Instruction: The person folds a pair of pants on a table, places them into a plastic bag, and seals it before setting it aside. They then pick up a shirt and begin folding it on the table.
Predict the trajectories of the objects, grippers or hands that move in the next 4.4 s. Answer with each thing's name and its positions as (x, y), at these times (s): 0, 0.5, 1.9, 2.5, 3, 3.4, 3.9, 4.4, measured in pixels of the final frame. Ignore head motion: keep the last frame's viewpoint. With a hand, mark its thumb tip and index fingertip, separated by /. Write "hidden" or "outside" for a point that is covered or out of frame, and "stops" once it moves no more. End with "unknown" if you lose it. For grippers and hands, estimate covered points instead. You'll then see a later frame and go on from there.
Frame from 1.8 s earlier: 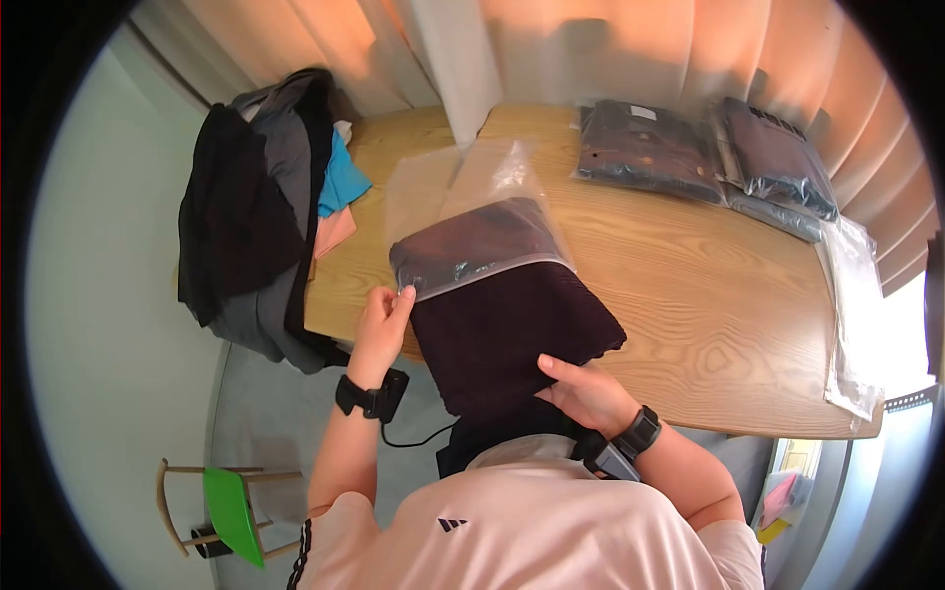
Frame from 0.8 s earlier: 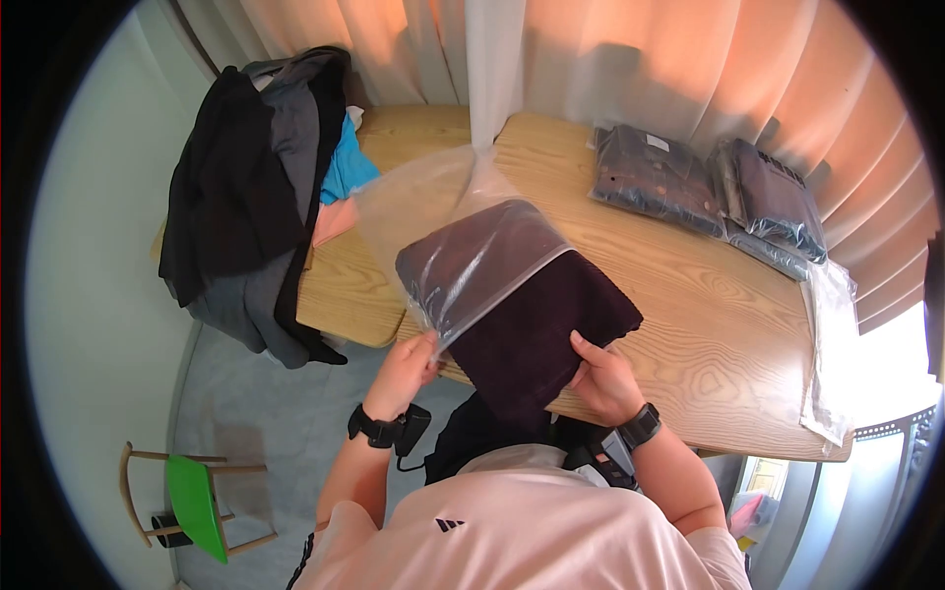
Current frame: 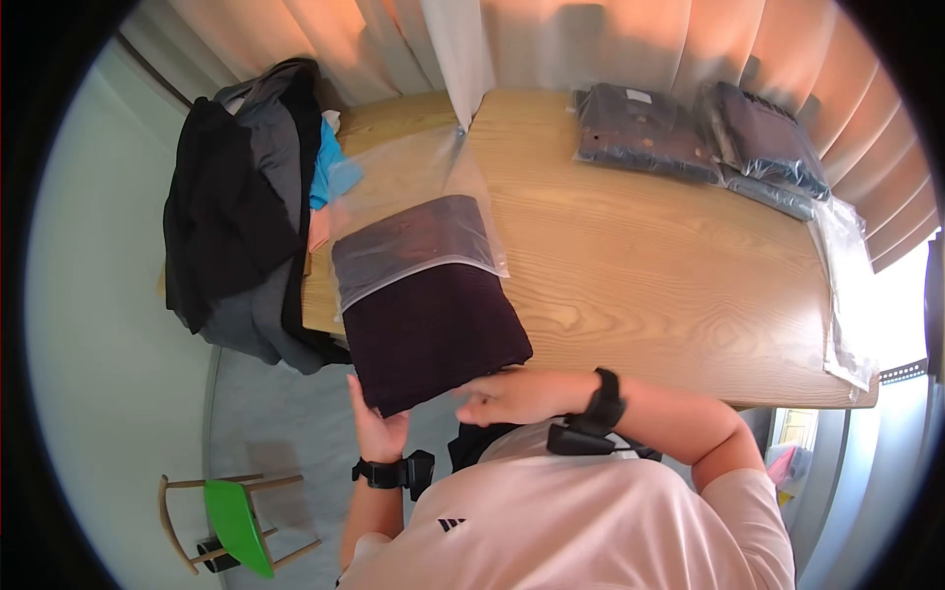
folded dark purple pants: (428, 299) (417, 306) (463, 324) (454, 277) (453, 284) (471, 283) (479, 263) (499, 173)
clear plastic zip bag: (411, 218) (402, 219) (484, 202) (441, 219) (439, 238) (457, 230) (459, 196) (486, 111)
left hand: (350, 374)/(382, 354) (397, 397)/(451, 369) (412, 379)/(394, 357) (437, 364)/(407, 344) (370, 368)/(383, 352) (362, 333)/(380, 329) (346, 270)/(361, 274) (220, 76)/(203, 112)
right hand: (456, 394)/(476, 408) (486, 273)/(488, 295) (382, 302)/(386, 289) (381, 356)/(380, 351) (543, 314)/(551, 289) (580, 300)/(565, 310) (620, 224)/(611, 251) outside/(788, 34)

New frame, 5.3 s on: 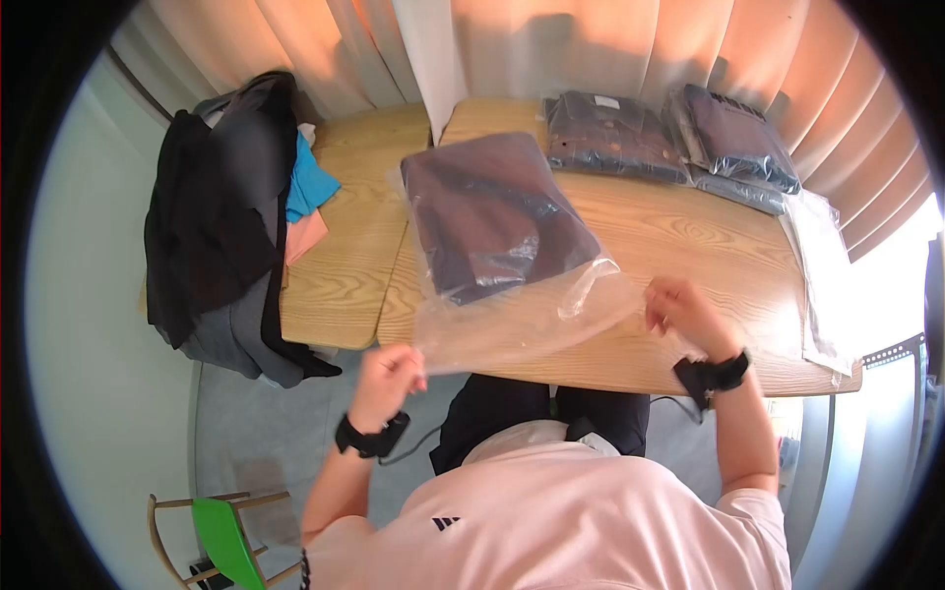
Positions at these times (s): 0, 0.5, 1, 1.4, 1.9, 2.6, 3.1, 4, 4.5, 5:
folded dark purple pants: (493, 214) (503, 231) (503, 231) (501, 230) (500, 235) (510, 263) (522, 264) (572, 269) (570, 295) (529, 297)
clear plastic zip bag: (505, 251) (515, 271) (519, 258) (520, 259) (521, 274) (529, 294) (541, 298) (543, 291) (543, 284) (519, 279)
left hand: (417, 359)/(420, 374) (485, 400)/(482, 362) (507, 358)/(508, 350) (558, 379)/(568, 366) (445, 323)/(446, 324) (494, 379)/(483, 372) (431, 222)/(445, 251) (510, 153)/(504, 159) (412, 76)/(419, 77) (498, 423)/(482, 414)
right hand: (649, 294)/(654, 315) (592, 372)/(587, 355) (565, 350)/(560, 302) (591, 243)/(595, 237) (588, 268)/(582, 242) (589, 262)/(584, 247) (594, 295)/(587, 280) (628, 312)/(633, 283) (646, 298)/(631, 291) (603, 312)/(597, 300)

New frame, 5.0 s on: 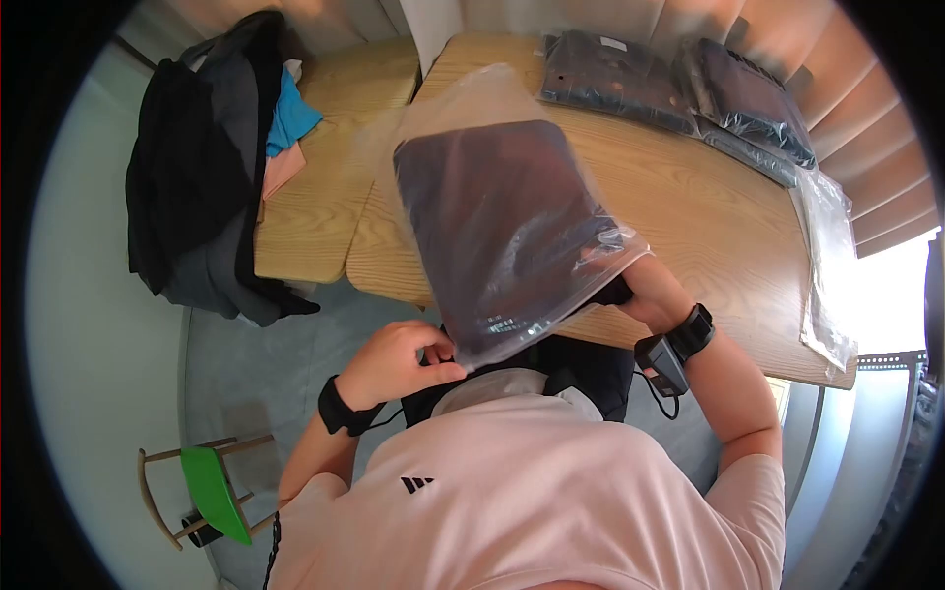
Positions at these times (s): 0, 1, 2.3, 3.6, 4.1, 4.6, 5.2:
folded dark purple pants: (502, 229) (526, 195) (498, 169) (525, 192) (582, 190) (612, 208) (572, 213)
clear plastic zip bag: (493, 209) (535, 204) (527, 213) (513, 241) (533, 222) (564, 180) (548, 188)
left hand: (460, 367)/(446, 356) (519, 346)/(507, 362) (501, 327)/(508, 337) (508, 92)/(501, 111) (491, 67)/(493, 75) (452, 14)/(449, 24) (521, 302)/(511, 325)
right hand: (587, 253)/(582, 240) (599, 268)/(613, 213) (574, 182)/(603, 153) (577, 221)/(577, 216) (628, 229)/(621, 208) (652, 258)/(642, 243) (619, 267)/(599, 259)

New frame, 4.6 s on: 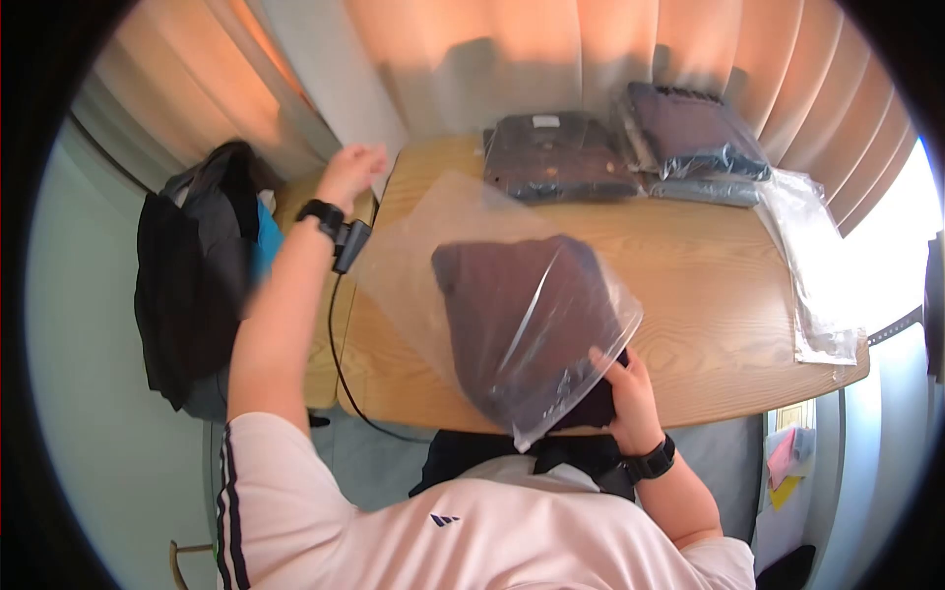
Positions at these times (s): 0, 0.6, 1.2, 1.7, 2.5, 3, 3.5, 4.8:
folded dark purple pants: (532, 327) (511, 329) (467, 297) (438, 296) (390, 317) (369, 307) (368, 324) (389, 330)
clear plastic zip bag: (499, 298) (483, 311) (440, 292) (451, 326) (413, 357) (383, 354) (409, 350) (418, 371)
left hand: (379, 146)/(381, 155) (477, 418)/(477, 436) (497, 431)/(501, 449) (475, 460)/(476, 475) (468, 496)/(465, 503) (424, 493)/(429, 498) (304, 351)/(333, 329) (391, 468)/(397, 477)
right hand: (595, 352)/(587, 336) (564, 368)/(549, 361) (516, 344)/(501, 347) (461, 351)/(446, 374) (407, 393)/(358, 362) (373, 370)/(343, 339) (399, 348)/(393, 304) (549, 361)/(556, 385)

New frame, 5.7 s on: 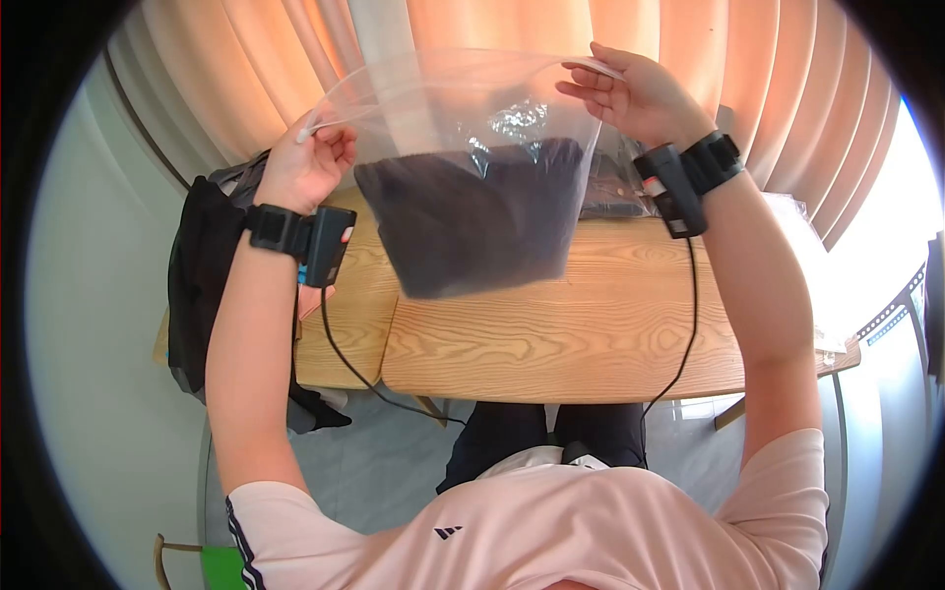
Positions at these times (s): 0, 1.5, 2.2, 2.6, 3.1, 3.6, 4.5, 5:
folded dark purple pants: (472, 215) (498, 304) (510, 307) (512, 320) stops
clear plastic zip bag: (470, 171) (496, 339) (509, 322) (521, 354) (516, 329) (521, 341) (522, 339) (521, 327)
left hand: (324, 104)/(325, 113) (424, 366)/(438, 367) (432, 354)/(447, 366) (459, 436)/(468, 410) (414, 369)/(449, 384) (431, 407)/(444, 414) (450, 386)/(461, 385) (432, 357)/(449, 373)
right hand: (588, 53)/(570, 69) (588, 393)/(572, 350) (600, 340)/(587, 340) (607, 398)/(602, 373) (639, 319)/(615, 341) (658, 345)/(630, 361) (616, 361)/(601, 363) (649, 308)/(635, 305)

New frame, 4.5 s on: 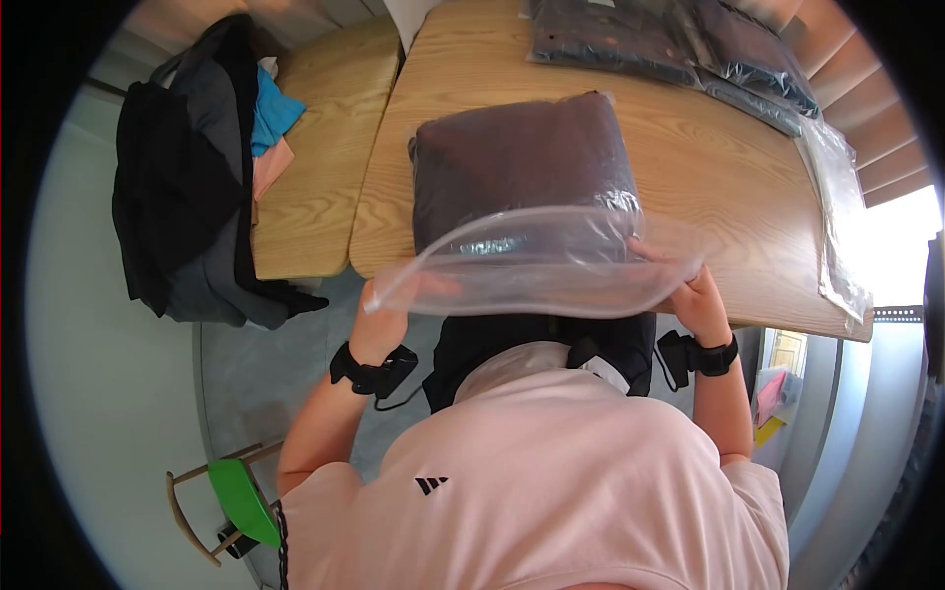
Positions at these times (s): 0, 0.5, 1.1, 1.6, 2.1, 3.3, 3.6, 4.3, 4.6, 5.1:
clear plastic zip bag: (527, 214) (526, 197) (520, 186) (520, 186) (520, 186) (504, 182) (501, 181) (495, 182) (504, 179) (515, 185)
left hand: (427, 284)/(443, 280) (403, 245)/(427, 264) (496, 262)/(498, 187) (499, 261)/(487, 185) (501, 254)/(491, 185) (375, 186)/(386, 192) (371, 186)/(378, 192) (371, 178)/(377, 186) (368, 177)/(378, 175) (394, 232)/(404, 234)
right hand: (653, 271)/(631, 267) (712, 216)/(691, 204) (519, 237)/(500, 192) (547, 241)/(526, 185) (545, 239)/(527, 188) (392, 182)/(401, 177) (378, 180)/(384, 177) (489, 154)/(492, 152) (535, 149)/(534, 132) (645, 245)/(645, 228)

